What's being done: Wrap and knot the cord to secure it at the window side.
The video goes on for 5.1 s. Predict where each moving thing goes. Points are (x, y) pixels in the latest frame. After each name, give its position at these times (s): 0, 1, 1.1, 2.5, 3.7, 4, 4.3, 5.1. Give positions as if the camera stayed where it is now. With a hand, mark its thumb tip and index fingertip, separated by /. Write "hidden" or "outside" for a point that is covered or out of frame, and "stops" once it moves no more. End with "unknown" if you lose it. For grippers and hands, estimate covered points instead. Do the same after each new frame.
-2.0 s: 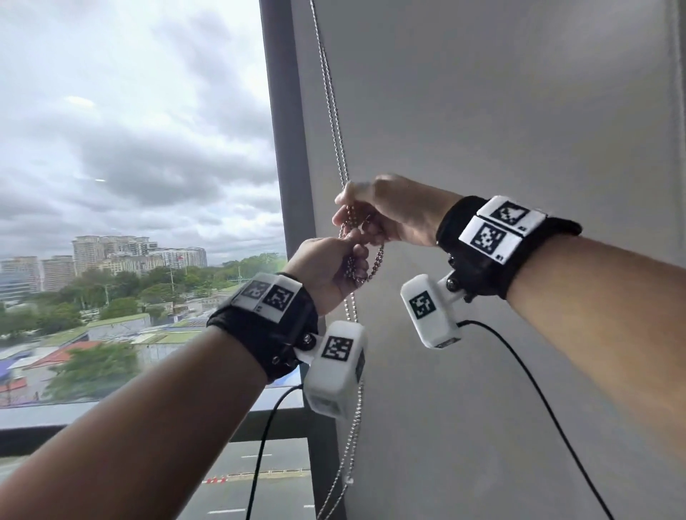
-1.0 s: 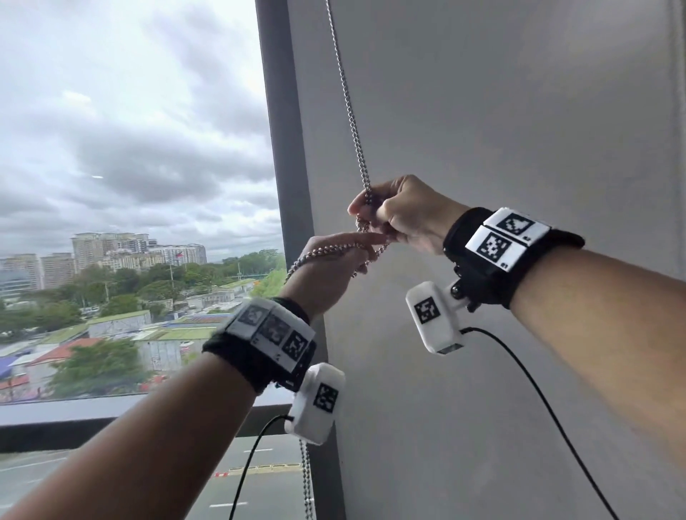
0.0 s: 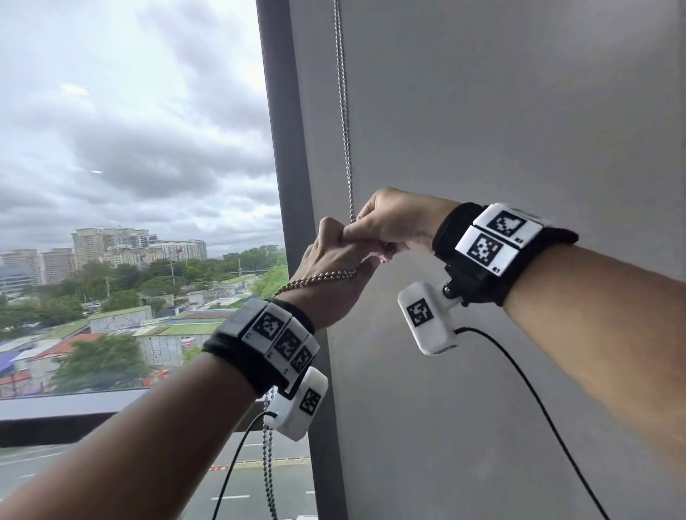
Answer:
silver beaded blind cord: (357, 234) (368, 220) (373, 220) (360, 230) (389, 239) (389, 242) (386, 247) (389, 238)
left hand: (377, 261)/(392, 252) (371, 234)/(370, 232) (371, 226)/(368, 235) (351, 228)/(343, 225) (305, 262)/(291, 268) (369, 265)/(370, 264) (394, 267)/(401, 272) (372, 277)/(376, 278)
right hand: (344, 242)/(362, 247) (376, 220)/(357, 223) (374, 220)/(357, 222) (338, 226)/(340, 218) (380, 229)/(371, 226) (368, 225)/(364, 231) (369, 224)/(367, 230) (376, 203)/(374, 233)

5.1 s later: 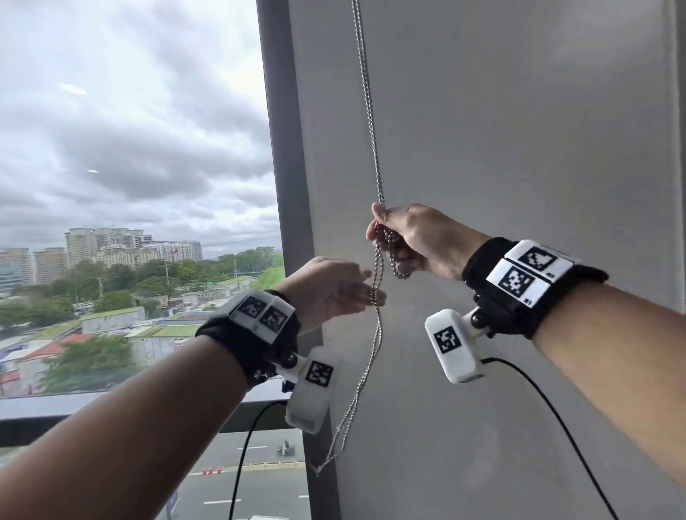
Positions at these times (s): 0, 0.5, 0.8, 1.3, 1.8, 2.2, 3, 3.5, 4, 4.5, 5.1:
silver beaded blind cord: (384, 241) (387, 259) (379, 262) (379, 268) (381, 271) (377, 273) (424, 252) (389, 272) (358, 265) (368, 259) (378, 264)
left hand: (367, 279)/(371, 280) (375, 261)/(384, 274) (368, 269)/(377, 276) (374, 289)/(381, 298) (375, 280)/(387, 289) (389, 307)/(396, 317) (330, 345)/(322, 357) (356, 190)/(374, 201) (385, 201)/(395, 212) (379, 240)/(394, 217) (384, 249)/(386, 220)
right hand: (372, 207)/(370, 237) (376, 236)/(377, 252) (372, 236)/(366, 253) (373, 232)/(372, 252) (362, 233)/(364, 251) (356, 250)/(360, 257) (412, 230)/(403, 243) (376, 249)/(373, 262) (387, 221)/(381, 246) (376, 223)/(371, 230) (366, 234)/(369, 228)

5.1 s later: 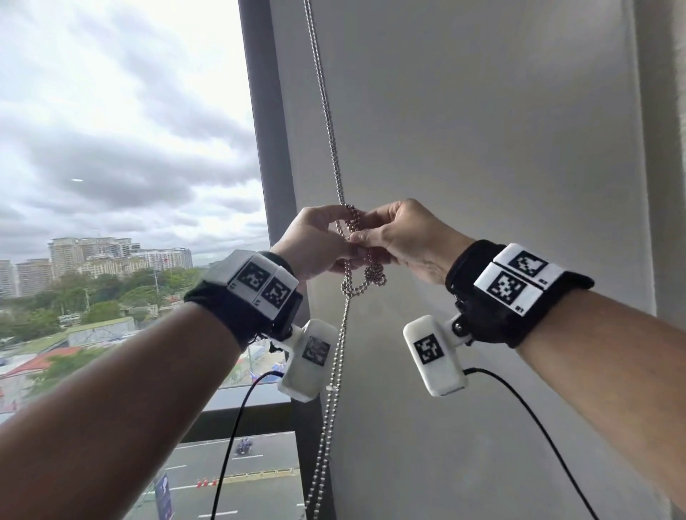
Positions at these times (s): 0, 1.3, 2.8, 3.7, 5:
silver beaded blind cord: (362, 268) (361, 255) (371, 269) (368, 275) (323, 282)
left hand: (367, 253)/(369, 225) (342, 290)/(343, 305) (364, 274)/(370, 289) (368, 303)/(380, 312) (305, 237)/(324, 238)
right hand: (350, 240)/(353, 234) (376, 272)/(373, 260) (358, 281)/(378, 263) (358, 277)/(364, 259) (416, 292)/(424, 297)

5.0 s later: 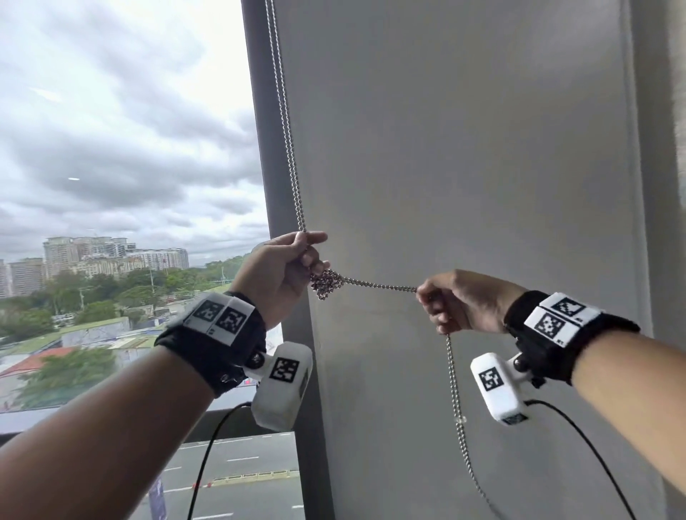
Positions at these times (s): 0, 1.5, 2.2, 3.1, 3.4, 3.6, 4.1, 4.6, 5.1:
silver beaded blind cord: (326, 282) (350, 270) (364, 269) (366, 266) (364, 257) (361, 252) (358, 257) (351, 264) (355, 260)
left hand: (308, 237)/(327, 238) (342, 245)/(341, 224) (338, 242)/(341, 246) (353, 251)/(361, 248) (372, 262)/(381, 248) (359, 253)/(366, 247) (346, 254)/(361, 247) (361, 253)/(346, 241) (349, 255)/(344, 251)
right hand: (418, 292)/(426, 298) (354, 205)/(342, 213) (376, 207)/(365, 207) (350, 234)/(353, 218) (358, 227)/(353, 215) (360, 231)/(360, 217) (352, 229)/(355, 215) (344, 227)/(345, 223) (340, 245)/(352, 221)

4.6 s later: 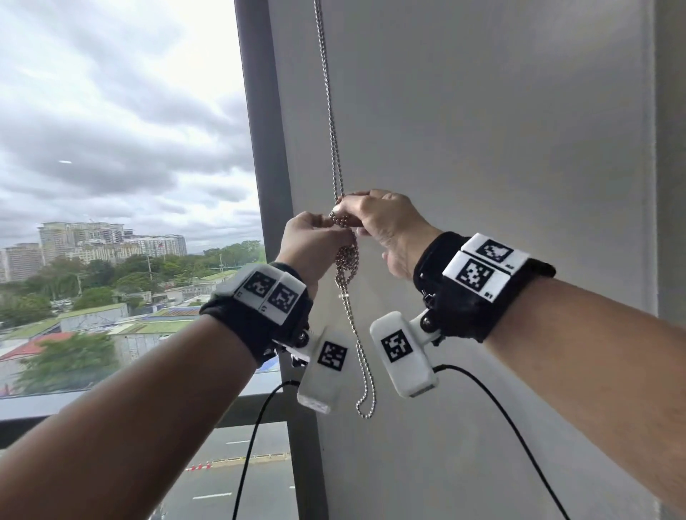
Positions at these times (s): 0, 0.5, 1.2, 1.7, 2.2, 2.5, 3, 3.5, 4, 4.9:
silver beaded blind cord: (345, 249) (350, 245) (348, 233) (351, 232) (369, 243) (366, 255) (352, 257) (327, 264) (328, 270) (338, 277)
left hand: (356, 238)/(340, 224) (343, 240)/(338, 235) (323, 223)/(327, 217) (328, 234)/(322, 246) (326, 277)/(336, 276) (358, 246)/(357, 247) (332, 269)/(342, 279) (340, 301)/(349, 325) (352, 340)/(367, 356) (341, 295)/(357, 309)
right hand: (337, 209)/(339, 204) (334, 228)/(347, 203) (353, 244)/(345, 207) (366, 249)/(346, 216) (359, 242)/(361, 224) (349, 233)/(351, 223) (348, 228)/(353, 232) (319, 229)/(328, 231) (301, 251)/(318, 238) (320, 255)/(327, 264)

